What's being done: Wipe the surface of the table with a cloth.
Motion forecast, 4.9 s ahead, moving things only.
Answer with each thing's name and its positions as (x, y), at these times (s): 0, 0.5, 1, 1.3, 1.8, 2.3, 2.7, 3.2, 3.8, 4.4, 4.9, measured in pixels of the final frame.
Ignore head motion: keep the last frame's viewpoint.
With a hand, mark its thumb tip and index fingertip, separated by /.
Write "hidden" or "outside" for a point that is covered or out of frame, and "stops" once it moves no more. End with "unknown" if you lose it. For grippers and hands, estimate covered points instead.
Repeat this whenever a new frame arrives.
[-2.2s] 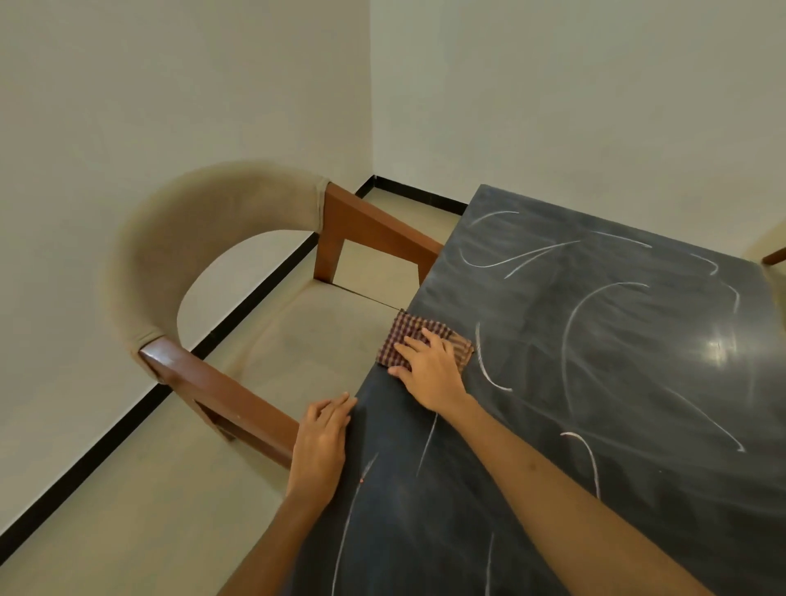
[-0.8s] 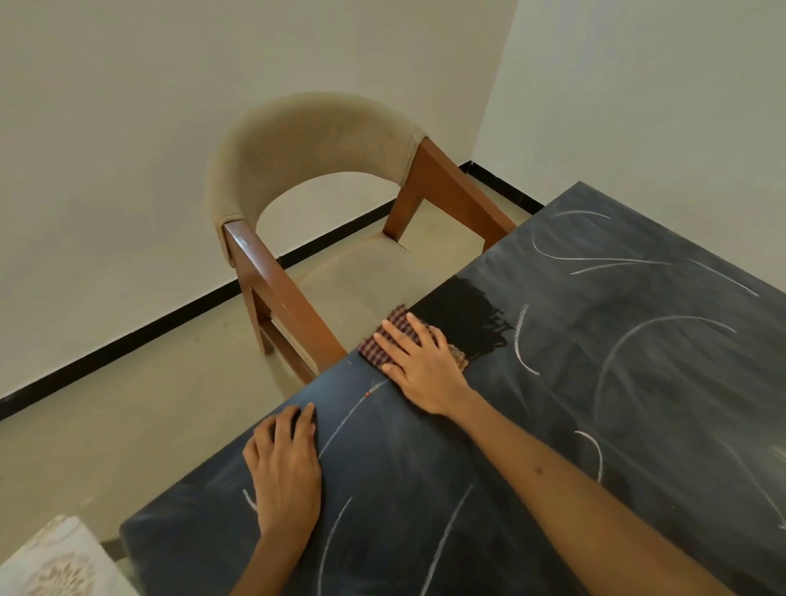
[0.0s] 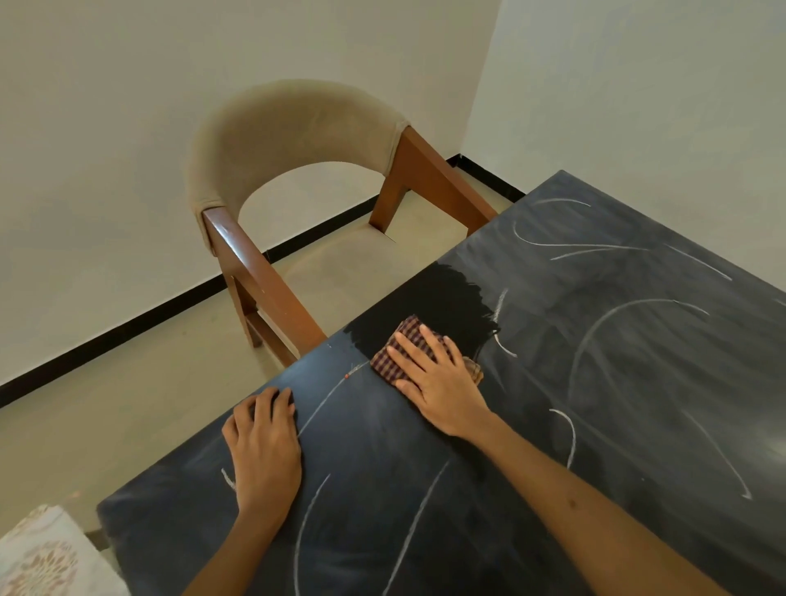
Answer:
checkered cloth: (424, 356) (485, 329) (460, 357) (413, 336) (351, 362) (280, 418) (402, 373) (337, 459) (334, 478) (136, 509) (257, 485)
left hand: (286, 412)/(277, 404) (284, 413)/(278, 401) (281, 418)/(277, 400) (281, 426)/(279, 404) (146, 509)/(119, 500) (127, 512)/(106, 499) (133, 509)/(112, 498) (139, 509)/(111, 498) (116, 527)/(98, 500) (61, 586)/(63, 563) outside/(91, 594)
right hand: (398, 381)/(392, 351) (455, 328)/(459, 304) (434, 359)/(437, 332) (381, 334)/(391, 306) (322, 367)/(325, 337) (243, 442)/(244, 400) (373, 375)/(381, 343) (310, 497)/(305, 453) (296, 506)/(309, 457) (86, 563)/(85, 509) (210, 505)/(224, 451)

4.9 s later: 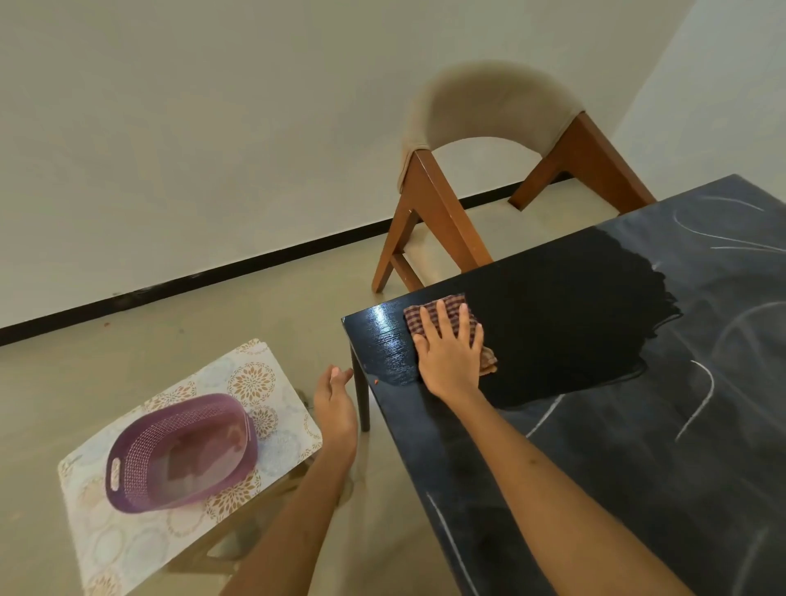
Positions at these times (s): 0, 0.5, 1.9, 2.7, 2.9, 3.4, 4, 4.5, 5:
checkered cloth: (448, 334) (464, 372) (535, 443) (610, 404) (663, 386) (686, 361) (665, 390) (734, 437) outside
left hand: (330, 371)/(335, 367) (332, 385)/(334, 379) (398, 431)/(391, 431) (603, 507)/(566, 482) (667, 493)/(641, 467) (673, 485)/(651, 466) (673, 482)/(649, 466) (675, 485)/(646, 466) (674, 489)/(647, 460)
right hand: (419, 334)/(426, 307) (441, 377)/(441, 347) (505, 453)/(504, 419) (591, 416)/(575, 385) (636, 384)/(634, 353) (665, 364)/(651, 335) (650, 408)/(626, 378) (712, 451)/(687, 413) outside/(784, 414)

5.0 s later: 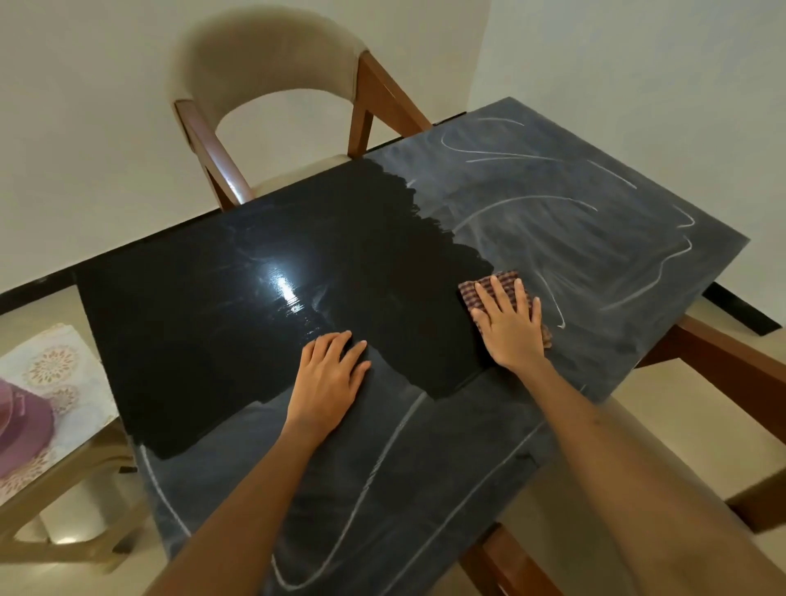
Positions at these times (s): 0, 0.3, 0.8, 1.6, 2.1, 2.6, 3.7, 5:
checkered cloth: (504, 310) (460, 355) (526, 336) (573, 365) (476, 433) (378, 483) (389, 361) (170, 457)
left hand: (361, 361)/(355, 344) (363, 363)/(354, 344) (365, 364)/(354, 344) (363, 364)/(353, 343) (360, 362)/(354, 346) (356, 375)/(349, 356) (272, 398)/(285, 372) (109, 495)/(102, 451)
right hand: (479, 310)/(481, 286) (435, 378)/(428, 349) (499, 339)/(500, 313) (544, 365)/(550, 339) (449, 460)/(439, 420) (341, 517)/(343, 466) (359, 370)/(363, 336) (121, 498)/(130, 453)

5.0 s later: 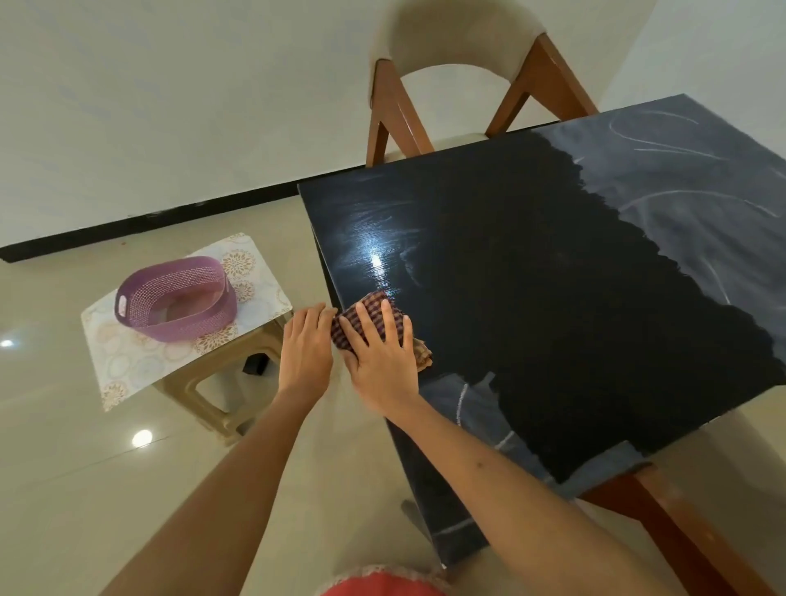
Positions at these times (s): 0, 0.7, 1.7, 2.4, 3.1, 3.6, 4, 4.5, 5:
checkered cloth: (379, 333) (470, 372) (609, 424) (446, 517) (680, 531) (670, 572) outside outside outside
left hand: (328, 351)/(330, 316) (345, 353)/(360, 318) (436, 342)/(438, 322) (483, 340)/(482, 320) (591, 385)/(589, 360) (702, 451)/(694, 419) outside outside outside
right hand: (347, 350)/(348, 323) (442, 383)/(446, 353) (582, 427)/(584, 394) (418, 571)/(409, 514) (652, 556)/(653, 524) (686, 583)/(655, 551) outside outside outside

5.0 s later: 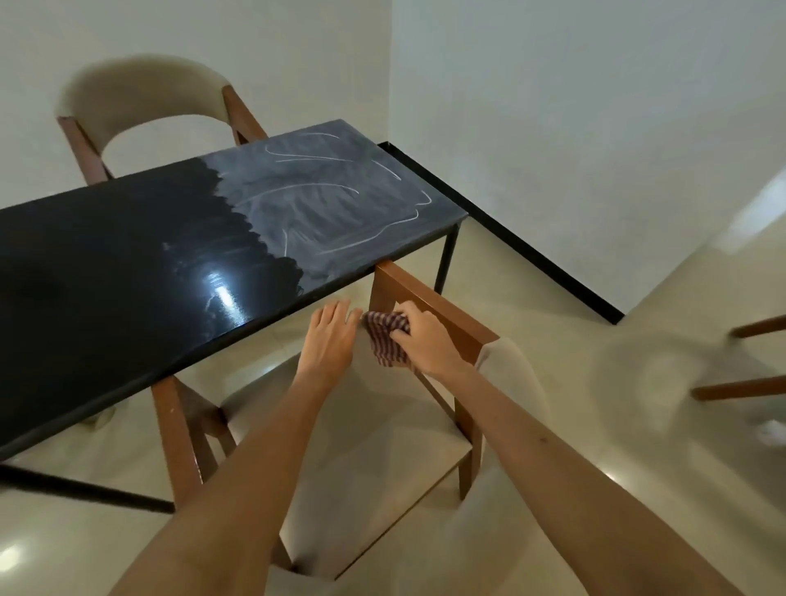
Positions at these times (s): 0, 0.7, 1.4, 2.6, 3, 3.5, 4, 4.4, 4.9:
checkered cloth: (388, 337) (452, 291) (438, 201) (318, 148) (269, 146) (232, 176) (220, 183) (216, 176) (219, 167)
left hand: (339, 343)/(352, 319) (404, 289)/(401, 268) (395, 221)/(387, 207) (312, 177)/(300, 186) (281, 179)/(270, 185) (265, 184)/(264, 192) (266, 192)/(259, 195) stops
right hand: (391, 326)/(390, 319) (463, 271)/(454, 274) (437, 186)/(427, 195) (312, 136)/(306, 144) (264, 139)/(257, 144) (252, 181)/(232, 187) (228, 190)/(206, 193) (227, 184)/(206, 187) (227, 177)/(205, 179)

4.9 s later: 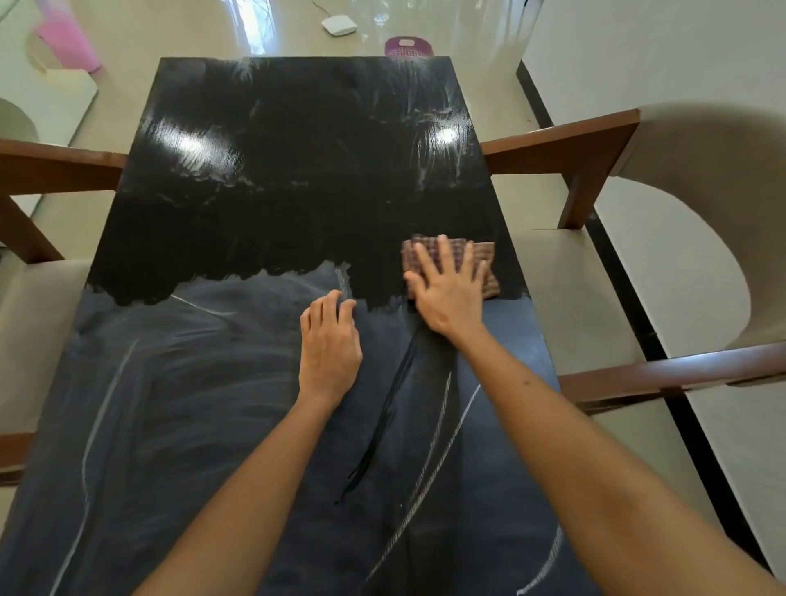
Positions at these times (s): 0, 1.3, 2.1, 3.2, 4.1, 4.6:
checkered cloth: (450, 269) (399, 330) (494, 346) (471, 404) (555, 454) (424, 513)
left hand: (346, 324)/(345, 306) (339, 325)/(342, 302) (333, 332)/(342, 305) (343, 332)/(342, 310) (349, 415)/(344, 399) (352, 420)/(350, 404)
right hand: (411, 273)/(420, 244) (358, 357)/(361, 321) (452, 348)/(469, 312) (427, 416)/(438, 372) (511, 447)/(531, 406) (379, 542)/(383, 483)

